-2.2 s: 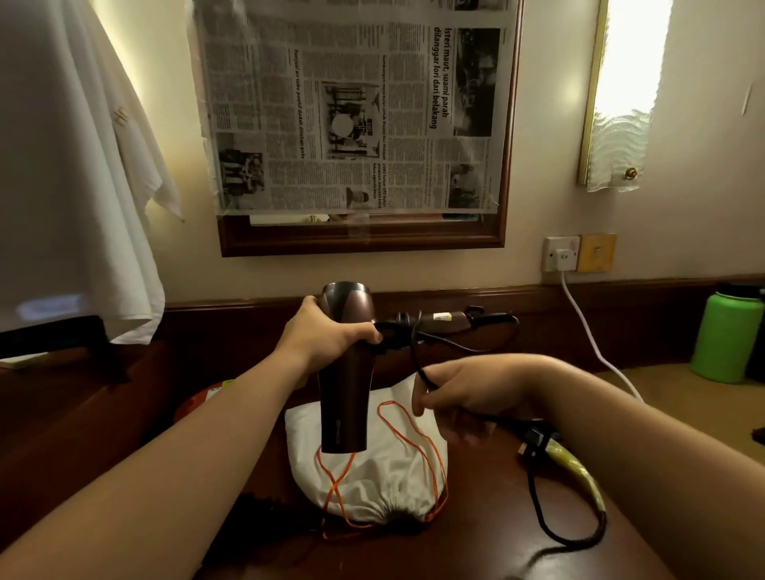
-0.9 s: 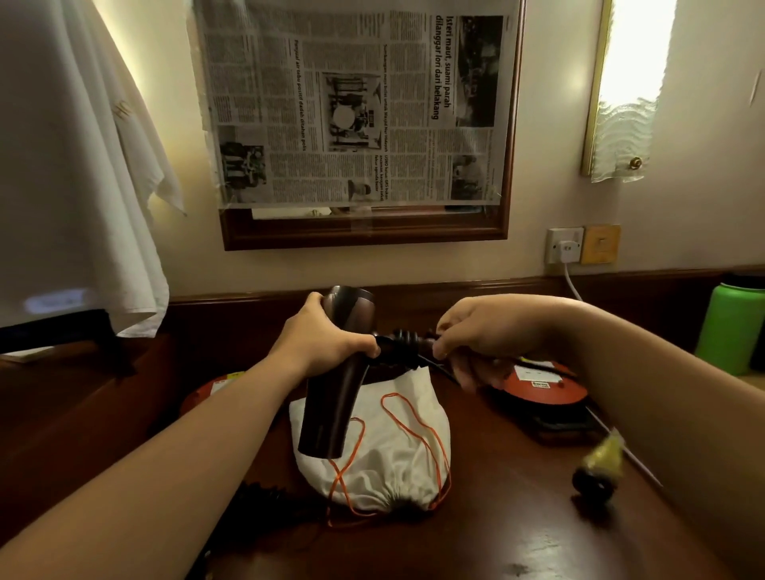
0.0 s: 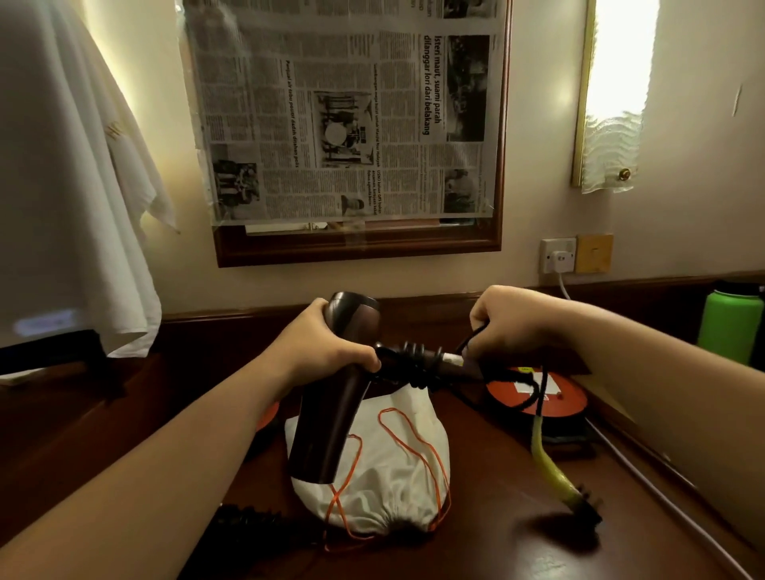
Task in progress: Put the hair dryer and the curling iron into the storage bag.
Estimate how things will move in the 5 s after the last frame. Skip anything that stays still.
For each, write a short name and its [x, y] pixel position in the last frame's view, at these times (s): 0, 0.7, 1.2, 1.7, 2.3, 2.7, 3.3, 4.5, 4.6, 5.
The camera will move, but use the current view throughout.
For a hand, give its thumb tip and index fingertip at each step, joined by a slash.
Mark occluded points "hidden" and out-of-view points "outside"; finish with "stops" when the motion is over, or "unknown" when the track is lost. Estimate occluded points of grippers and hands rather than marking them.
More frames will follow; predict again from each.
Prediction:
brown hair dryer: [341, 365] [327, 338] [339, 358] [315, 346] [321, 352] [332, 379] [345, 406] [572, 480] [573, 481] [544, 486]
left hand: [377, 367]/[350, 322] [364, 336]/[318, 302] [368, 359]/[357, 316] [359, 338]/[305, 299] [358, 350]/[337, 304] [368, 378]/[355, 330] [377, 402]/[366, 356] [571, 483]/[524, 447] [568, 484]/[526, 451] [519, 459]/[489, 433]
right hand: [467, 348]/[487, 346] [424, 362]/[423, 386] [449, 344]/[457, 358] [443, 324]/[458, 334] [437, 370]/[437, 373] [433, 333]/[431, 322] [445, 367]/[413, 352] [555, 450]/[566, 428] [552, 451]/[568, 425] [523, 435]/[555, 415]

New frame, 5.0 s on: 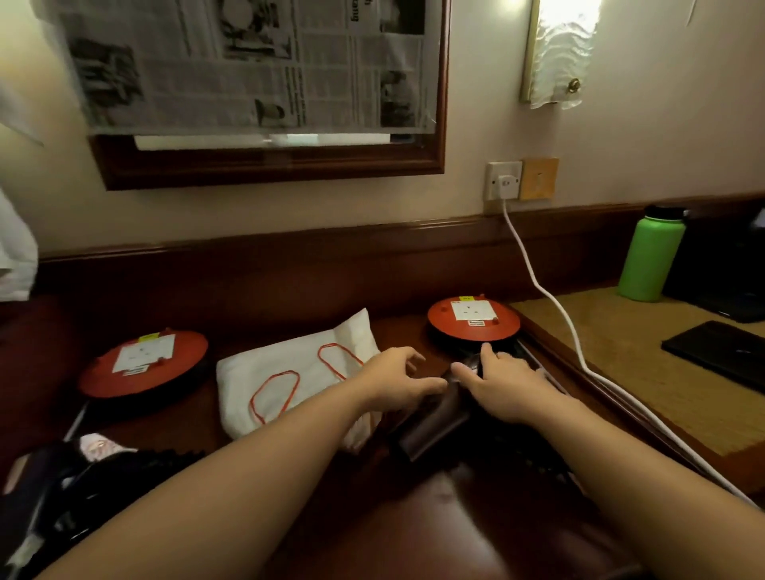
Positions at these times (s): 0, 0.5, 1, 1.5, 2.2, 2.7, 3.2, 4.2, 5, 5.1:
brown hair dryer: [460, 404] [443, 403] stops
small black hair dryer with wrapped cord: [72, 493] [72, 493] [72, 493] [72, 493] [72, 493] [72, 493] [25, 541] [156, 429] [239, 475] [250, 448]
white drawstring storage bag: [299, 383] [284, 381] [278, 372] [288, 373] [272, 399] [273, 379] [235, 405] [235, 405] [266, 389] [270, 381]
left hand: [447, 382]/[421, 360] [316, 468]/[303, 435] [304, 380]/[285, 393] [217, 390]/[212, 390] [273, 412]/[252, 431] [252, 386]/[244, 368] [69, 477]/outside [209, 383]/[189, 394] [251, 365]/[234, 399] [245, 373]/[229, 400]
right hand: [452, 359]/[486, 339] [328, 455]/[334, 422] [326, 381]/[334, 383] [397, 348]/[393, 350] [334, 389]/[379, 407] [330, 381]/[357, 374] [146, 495]/[158, 447] [236, 422]/[237, 365] [311, 461]/[294, 417] [319, 442]/[309, 404]

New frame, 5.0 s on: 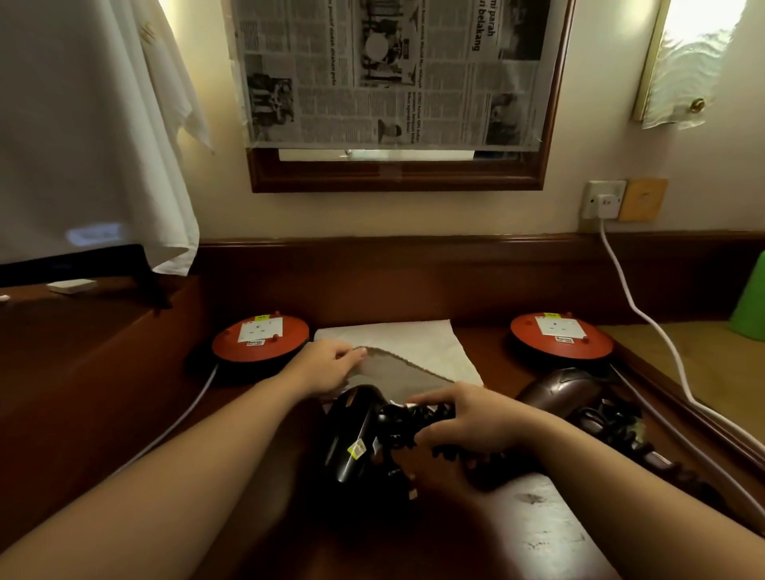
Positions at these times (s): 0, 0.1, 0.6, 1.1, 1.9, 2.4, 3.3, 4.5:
small black hair dryer with wrapped cord: [371, 431] [376, 411] [405, 382] [398, 396] [423, 445] [415, 446] [443, 401] hidden
white drawstring storage bag: [400, 361] [404, 355] [400, 373] [385, 378] [383, 388] [380, 385] [383, 364] [392, 283]
left hand: [361, 347]/[346, 375] [356, 354]/[343, 375] [384, 356]/[373, 376] [351, 367]/[342, 382] [328, 444]/[329, 427] [324, 434]/[321, 428] [299, 396]/[295, 407] [294, 234]/[297, 239]
right hand: [420, 436]/[401, 397] [424, 421]/[413, 388] [424, 381]/[435, 395] [428, 402]/[448, 397] [438, 510]/[433, 396] [415, 507]/[428, 397] [475, 376]/[480, 374] [483, 230]/[478, 236]

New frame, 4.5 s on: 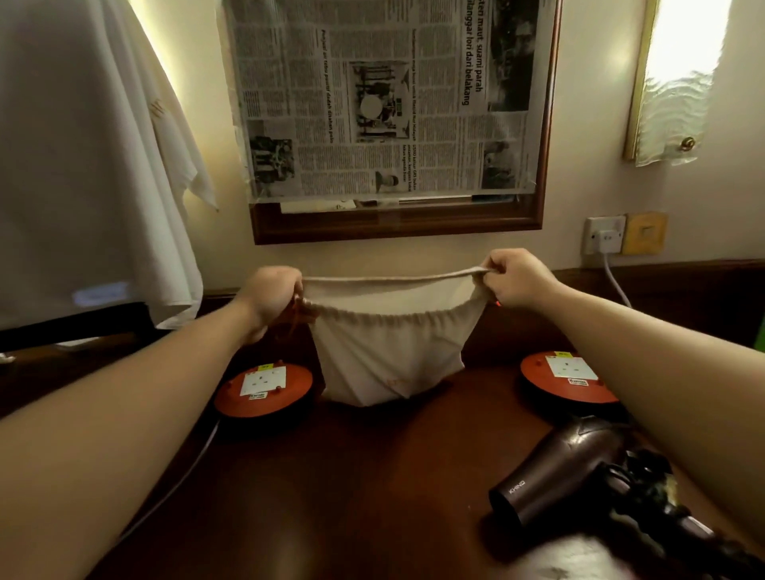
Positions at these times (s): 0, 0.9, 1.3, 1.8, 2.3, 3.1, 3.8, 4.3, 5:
brown hair dryer: [574, 460] [574, 460] [574, 460] [574, 460] [574, 460] [574, 460] [571, 459] [588, 424] [380, 492]
white drawstring storage bag: [392, 340] [390, 464] [397, 453] [396, 453] [394, 451] [387, 440] [395, 455] [405, 447] [408, 413]
left hand: [294, 289]/[297, 296] [365, 392]/[333, 385] [384, 405]/[353, 401] [372, 407]/[371, 391] [382, 411]/[377, 402] [455, 441]/[454, 437] [526, 513]/[509, 461] [419, 535]/[409, 499] [358, 442]/[353, 450]
right hand: [483, 277]/[479, 284] [393, 413]/[402, 389] [384, 441]/[393, 395] [380, 449]/[370, 401] [386, 449]/[383, 403] [472, 438]/[478, 408] [622, 517]/[628, 451] [633, 479]/[653, 435] [464, 541]/[442, 463]

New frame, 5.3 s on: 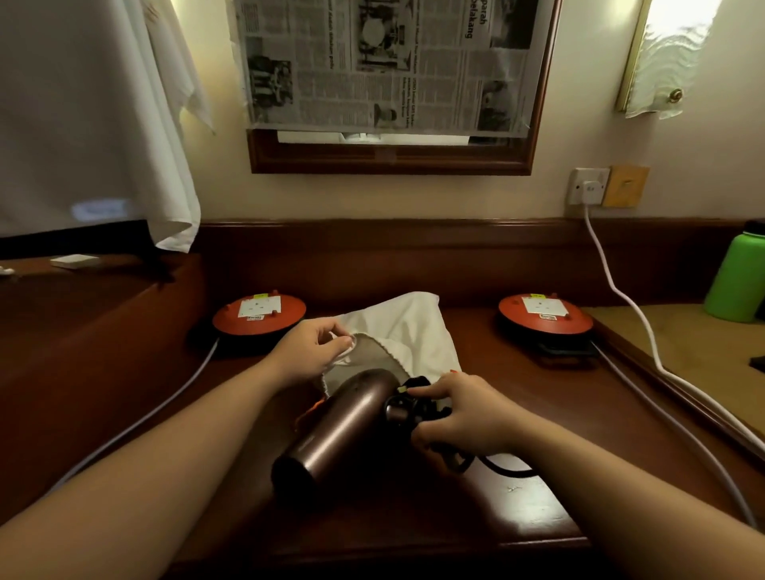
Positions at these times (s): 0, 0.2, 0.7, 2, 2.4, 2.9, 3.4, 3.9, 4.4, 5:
brown hair dryer: [356, 413] [392, 366] [420, 370] [409, 401] [411, 393] [430, 387] [425, 378] [435, 376] [426, 384] [418, 244]
white drawstring storage bag: [394, 341] [390, 334] [396, 344] [389, 353] [386, 351] [382, 349] [377, 347] [370, 353] [380, 346] [375, 288]
left hand: [350, 340]/[347, 349] [343, 340]/[342, 349] [378, 367]/[373, 374] [359, 411]/[354, 406] [341, 402]/[330, 400] [351, 400]/[337, 400] [360, 384]/[347, 385] [336, 427]/[313, 399] [314, 390]/[320, 393] [287, 232]/[285, 224]
right hand: [419, 434]/[402, 389] [438, 394]/[436, 368] [413, 379]/[431, 378] [428, 441]/[449, 373] [434, 426]/[448, 378] [420, 407]/[445, 392] [441, 388]/[447, 386] [451, 364]/[447, 370] [476, 360]/[473, 365] [491, 239]/[483, 245]

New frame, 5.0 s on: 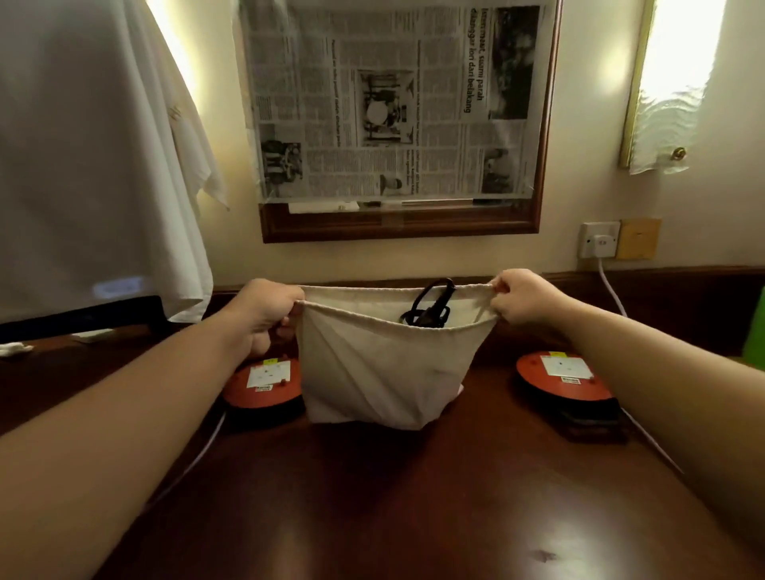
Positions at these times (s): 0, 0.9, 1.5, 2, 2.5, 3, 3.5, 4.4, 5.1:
brown hair dryer: [427, 313] [424, 250] [416, 396] [413, 496] stops
white drawstring storage bag: [385, 361] [383, 302] [411, 392] [402, 438] [403, 433] stops
left hand: [295, 308]/[292, 304] [290, 229]/[299, 234] [310, 389]/[316, 383] [321, 536]/[329, 513] [299, 511]/[307, 503] [264, 490]/[265, 494] [325, 508]/[319, 522] [341, 483]/[321, 513] [347, 383]/[339, 392]
right hand: [503, 307]/[495, 313] [474, 238]/[471, 244] [512, 366]/[501, 360] [500, 507]/[536, 501] [531, 456]/[532, 483] [574, 455]/[584, 480] [498, 491]/[501, 494] [474, 470]/[494, 501] [436, 375]/[440, 375]

